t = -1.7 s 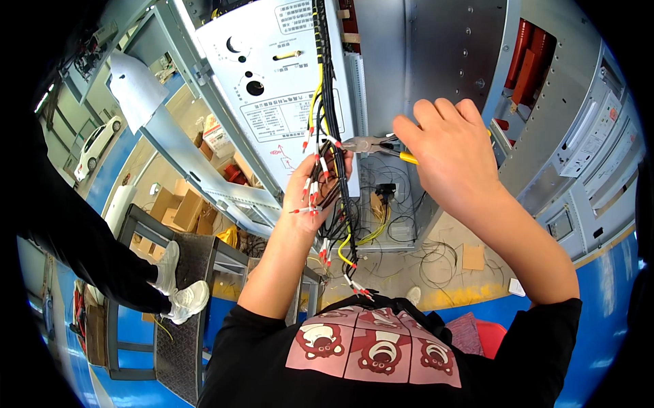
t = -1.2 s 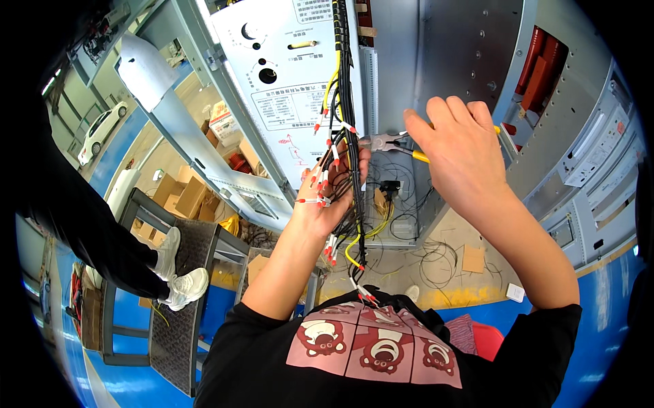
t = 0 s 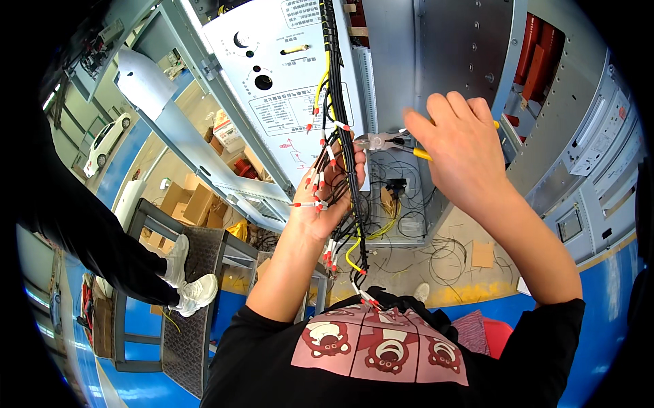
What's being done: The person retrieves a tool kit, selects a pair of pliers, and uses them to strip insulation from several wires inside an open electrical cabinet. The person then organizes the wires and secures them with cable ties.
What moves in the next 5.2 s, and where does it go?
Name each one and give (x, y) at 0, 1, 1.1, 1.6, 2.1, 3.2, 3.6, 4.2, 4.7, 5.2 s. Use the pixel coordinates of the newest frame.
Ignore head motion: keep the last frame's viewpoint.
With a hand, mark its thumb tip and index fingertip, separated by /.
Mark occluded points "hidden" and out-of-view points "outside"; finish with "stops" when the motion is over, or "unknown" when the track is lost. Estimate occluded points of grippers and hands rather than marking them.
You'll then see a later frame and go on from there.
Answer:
yellow-handled cutting pliers: (399, 143) (401, 152) (403, 160) (396, 175) (388, 174) (408, 185) (407, 189) (402, 189) (408, 190) (403, 192)
black wire bundle with red-tipped ends: (345, 158) (346, 157) (347, 160) (344, 163) (335, 167) (353, 179) (339, 179) (332, 175) (340, 177) (338, 178)
left hand: (331, 147)/(348, 139) (326, 155)/(346, 148) (329, 159)/(351, 155) (334, 171)/(351, 170) (316, 169)/(342, 167) (349, 199)/(361, 196) (339, 205)/(350, 201) (339, 209)/(348, 211) (331, 203)/(354, 195) (337, 206)/(357, 194)
right hand: (437, 138)/(424, 126) (443, 154)/(425, 137) (443, 159)/(422, 139) (432, 167)/(412, 144) (420, 167)/(413, 162) (434, 174)/(419, 160) (429, 175)/(416, 159) (421, 178)/(412, 167) (427, 182)/(419, 167) (418, 185)/(412, 167)

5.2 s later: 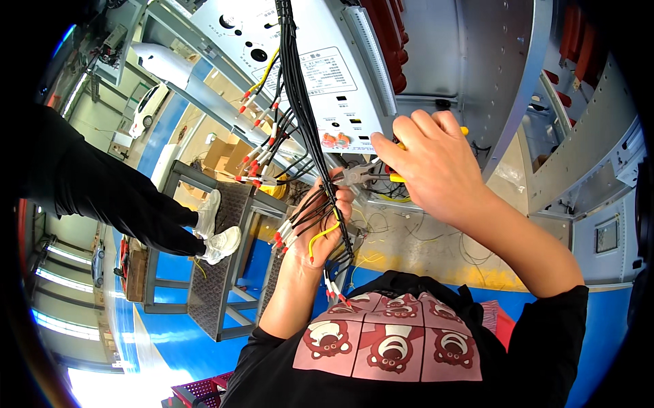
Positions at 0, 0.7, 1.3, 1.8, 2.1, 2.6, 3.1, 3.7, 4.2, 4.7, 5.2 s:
yellow-handled cutting pliers: (375, 173) (371, 175) (370, 175) (379, 167) (398, 178) (399, 182) (396, 179) (394, 185) (402, 189) (399, 190) (397, 189)
black wire bundle with red-tipped ends: (316, 153) (305, 150) (310, 152) (313, 151) (324, 152) (330, 150) (331, 151) (325, 155) (328, 156) stops
left hand: (314, 180)/(336, 169) (313, 182)/(331, 170) (301, 176)/(333, 166) (301, 177)/(331, 172) (312, 179)/(335, 172) (323, 185)/(342, 175) (329, 191)/(346, 179) (326, 193)/(338, 180) (322, 196)/(339, 182) (329, 197)/(339, 181) (331, 194)/(346, 175)
right hand: (396, 166)/(387, 145) (397, 162)/(391, 152) (397, 162)/(384, 146) (410, 162)/(402, 151) (430, 175)/(419, 161) (431, 172)/(415, 161) (424, 168)/(411, 153) (420, 174)/(417, 170) (432, 181)/(420, 168) (423, 180)/(416, 169) (424, 181)/(421, 176)

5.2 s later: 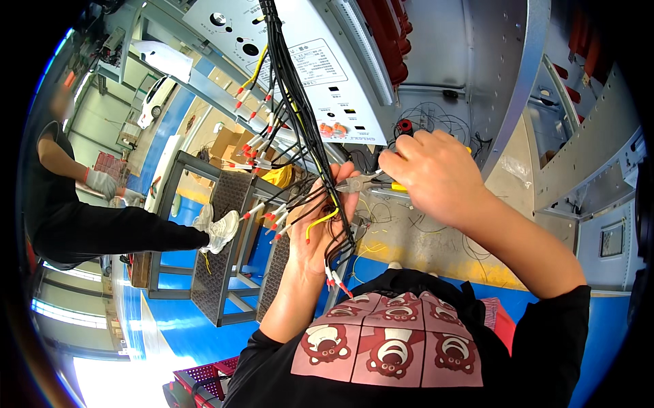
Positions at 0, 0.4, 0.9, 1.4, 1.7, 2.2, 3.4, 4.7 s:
yellow-handled cutting pliers: (377, 182) (395, 178) (380, 173) (348, 170) (381, 157) (362, 180) (397, 195) (399, 196)
black wire bundle with red-tipped ends: (315, 147) (318, 149) (320, 137) (322, 126) (329, 137) (329, 140) (332, 138) (328, 145)
left hand: (314, 186)/(329, 167) (315, 188)/(325, 176) (328, 195)/(328, 178) (340, 188)/(338, 179) (335, 192)/(341, 178) (339, 197)/(344, 185) (345, 202)/(350, 189) (348, 214)/(352, 196)
right hand: (406, 173)/(402, 169) (418, 182)/(412, 167) (378, 193)/(375, 170) (343, 191)/(346, 173) (360, 185)/(361, 179) (351, 197)/(353, 184) (403, 202)/(401, 188) (423, 187)/(418, 184)

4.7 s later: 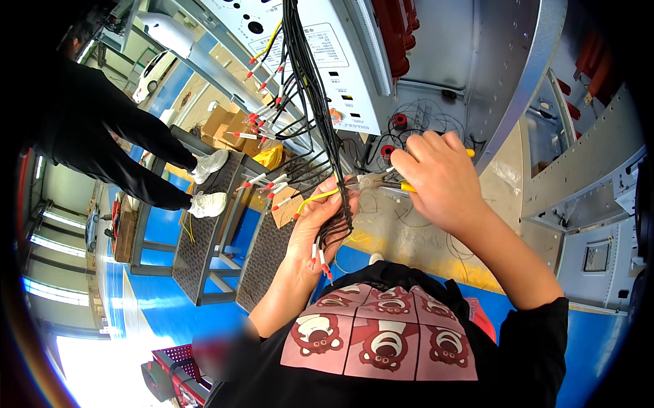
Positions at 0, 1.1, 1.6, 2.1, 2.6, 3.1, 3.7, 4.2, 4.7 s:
yellow-handled cutting pliers: (390, 181) (398, 194) (388, 193) (383, 198) (371, 208) (375, 207) (396, 227) (384, 213) (384, 210)
black wire bundle with red-tipped ends: (324, 124) (332, 128) (329, 137) (318, 137) (313, 140) (315, 131) (324, 130) stops
left hand: (338, 195)/(342, 178) (338, 199)/(349, 182) (328, 205)/(342, 188) (319, 207)/(330, 188) (318, 232)/(329, 190) (321, 212)/(334, 189) (329, 205)/(341, 184) (330, 208)/(343, 186) (335, 205)/(349, 185)
right hand: (415, 175)/(411, 171) (423, 196)/(417, 184) (412, 190)/(406, 182) (406, 196)/(400, 186) (391, 203)/(390, 195) (394, 205)/(394, 201) (394, 245)/(385, 237) (401, 220)/(395, 193) (404, 218)/(396, 182)

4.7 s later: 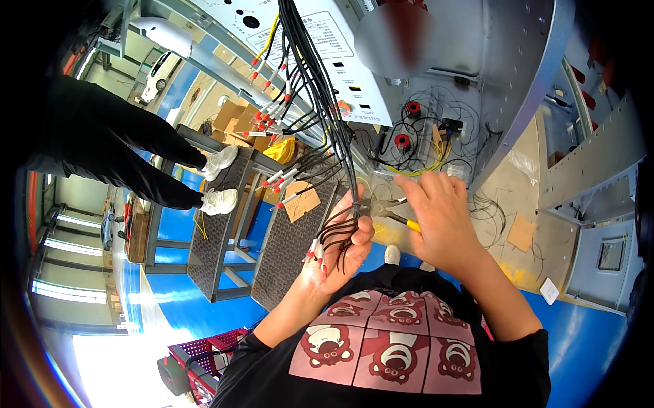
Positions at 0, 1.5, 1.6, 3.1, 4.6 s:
yellow-handled cutting pliers: (394, 212) (411, 205) (410, 206) (416, 213) (421, 204)
black wire bundle with red-tipped ends: (331, 125) (347, 129) (347, 130) (353, 123) (357, 114)
left hand: (342, 208)/(357, 186) (359, 206)/(367, 192) (359, 206)/(367, 192) (359, 209)/(369, 193) (362, 212)/(368, 196)
right hand: (416, 221)/(406, 183) (439, 203)/(436, 193) (439, 203)/(437, 194) (436, 223)/(431, 201) (443, 216)/(439, 195)

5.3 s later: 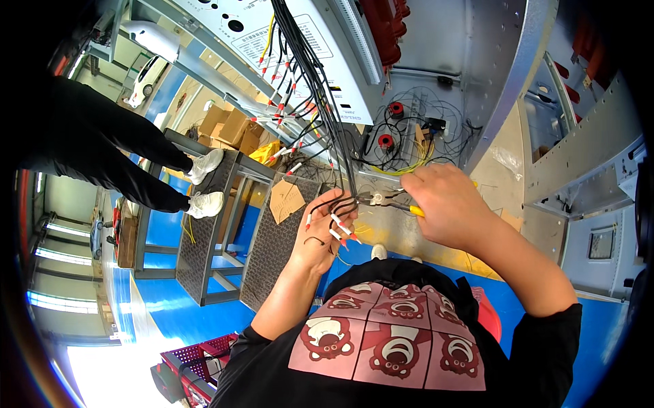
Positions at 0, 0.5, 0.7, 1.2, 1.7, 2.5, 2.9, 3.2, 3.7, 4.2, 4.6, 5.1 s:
yellow-handled cutting pliers: (399, 201) (397, 198) (396, 199) (396, 197) (393, 199) (392, 198) (402, 196) (404, 192) (410, 197) (377, 174) (375, 167) (364, 170)
black wire bundle with red-tipped ends: (332, 122) (331, 124) (331, 124) (331, 120) (331, 115) (329, 119) (336, 118) (341, 116) (342, 112) (338, 119) (341, 119) (334, 121)
left hand: (336, 210)/(337, 189) (325, 211)/(335, 192) (331, 211)/(334, 191) (333, 201)/(334, 187) (341, 205)/(340, 193) (340, 199)/(342, 187) (351, 195)/(351, 194) (358, 191)/(358, 189) (354, 184)/(355, 188) (353, 210)/(355, 208) (353, 227)/(353, 213) (335, 193)/(335, 187)
right hand: (424, 206)/(417, 192) (422, 201)/(409, 179) (420, 201)/(415, 188) (418, 205)/(415, 191) (412, 212)/(407, 193) (416, 198)/(410, 185) (425, 207)/(412, 178) (423, 204)/(419, 184) (422, 202)/(420, 189) (358, 186)/(359, 189) (355, 181)/(358, 183) (345, 189)/(353, 183)

